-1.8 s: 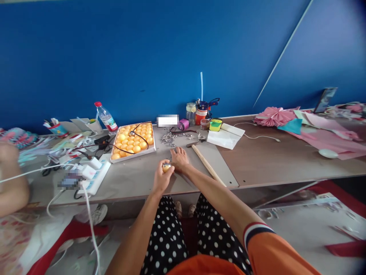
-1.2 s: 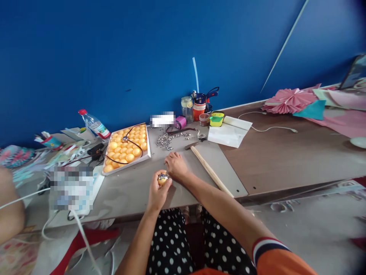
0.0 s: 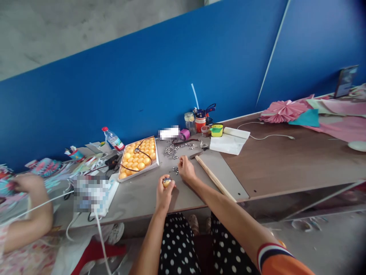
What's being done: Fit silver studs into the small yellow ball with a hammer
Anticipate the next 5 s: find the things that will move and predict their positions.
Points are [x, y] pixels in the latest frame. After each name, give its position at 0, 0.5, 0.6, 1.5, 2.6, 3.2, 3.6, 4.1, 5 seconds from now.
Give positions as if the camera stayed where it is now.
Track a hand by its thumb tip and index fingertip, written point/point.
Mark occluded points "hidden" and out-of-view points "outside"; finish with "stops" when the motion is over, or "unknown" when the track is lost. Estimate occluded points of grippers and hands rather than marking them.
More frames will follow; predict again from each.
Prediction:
left hand: [173, 181]/[169, 177] [170, 182]/[166, 178] [170, 183]/[166, 179] [169, 184]/[165, 179] [167, 182]/[164, 179] stops
right hand: [181, 164]/[179, 160] [172, 180]/[171, 176] [173, 180]/[172, 177] [179, 171]/[178, 172] [179, 173]/[177, 175] [172, 184]/[170, 188] [172, 184]/[171, 187] [173, 183]/[172, 187] [175, 179]/[174, 181]

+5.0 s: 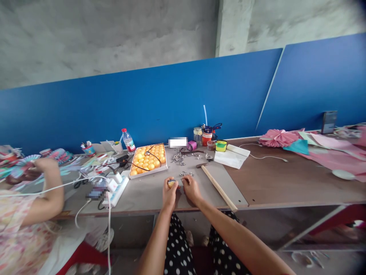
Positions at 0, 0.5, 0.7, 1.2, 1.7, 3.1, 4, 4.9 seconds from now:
small yellow ball with silver studs: [171, 183] [171, 183] [171, 183] [171, 183] [171, 183] [170, 164] [172, 164] [178, 164]
left hand: [176, 181]/[173, 179] [177, 181]/[173, 179] [177, 181]/[173, 179] [177, 181]/[173, 179] [178, 181]/[173, 179] [176, 162]/[173, 162] [177, 161]/[174, 161] [178, 159]/[179, 161]
right hand: [184, 180]/[182, 181] [184, 181]/[182, 183] [183, 181]/[182, 183] [183, 182]/[181, 185] [184, 179]/[182, 180] [181, 177]/[179, 178] [183, 156]/[182, 156] [183, 155]/[184, 157]

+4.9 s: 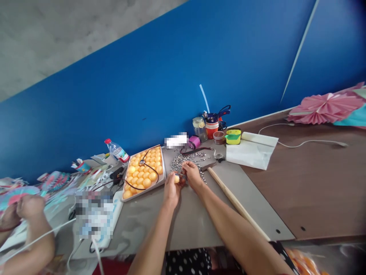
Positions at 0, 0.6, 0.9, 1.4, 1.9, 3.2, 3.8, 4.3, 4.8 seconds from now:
small yellow ball with silver studs: [177, 179] [175, 163] [175, 168] [175, 167] [174, 167] [174, 167] [175, 167] hidden hidden
left hand: [175, 173]/[177, 173] [171, 157]/[174, 157] [170, 162]/[176, 162] [173, 163]/[175, 161] [168, 162]/[174, 162] stops
right hand: [182, 164]/[184, 165] [189, 158]/[190, 160] [185, 163]/[185, 162] [183, 164]/[184, 162] [179, 166]/[181, 166] [177, 169]/[177, 170] [177, 169]/[178, 170] [178, 170]/[178, 171] [179, 169]/[180, 168]

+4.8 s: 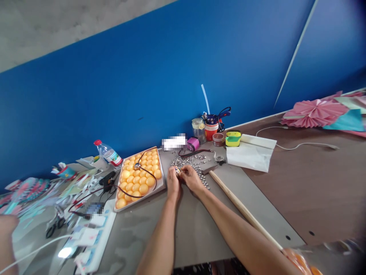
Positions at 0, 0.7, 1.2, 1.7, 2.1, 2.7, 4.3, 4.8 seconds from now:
right hand: [180, 172]/[181, 171] [188, 173]/[186, 175] [184, 168]/[183, 169] [180, 171]/[179, 170] [179, 173]/[178, 172] [178, 173]/[179, 173] [180, 171]/[182, 174] [190, 172]/[187, 170]

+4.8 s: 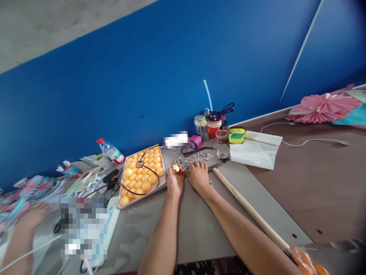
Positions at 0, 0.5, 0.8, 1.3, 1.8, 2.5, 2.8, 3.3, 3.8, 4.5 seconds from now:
right hand: [192, 170]/[189, 167] [190, 166]/[186, 168] [184, 167]/[183, 169] [182, 172]/[180, 171] [181, 171]/[182, 173] [181, 169]/[183, 172] [182, 170]/[183, 172] [183, 170]/[182, 170] [190, 169]/[190, 166] [190, 171]/[187, 171]

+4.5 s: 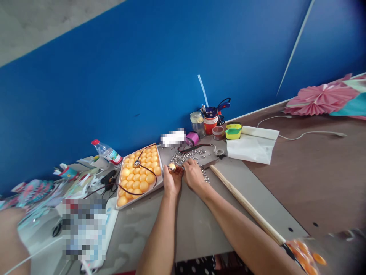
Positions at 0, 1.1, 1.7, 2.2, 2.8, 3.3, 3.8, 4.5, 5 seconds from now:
right hand: [187, 169]/[184, 169] [190, 170]/[188, 172] [186, 169]/[184, 169] [181, 169]/[178, 169] [180, 170]/[177, 170] [180, 169]/[178, 168] [179, 170]/[177, 170] stops

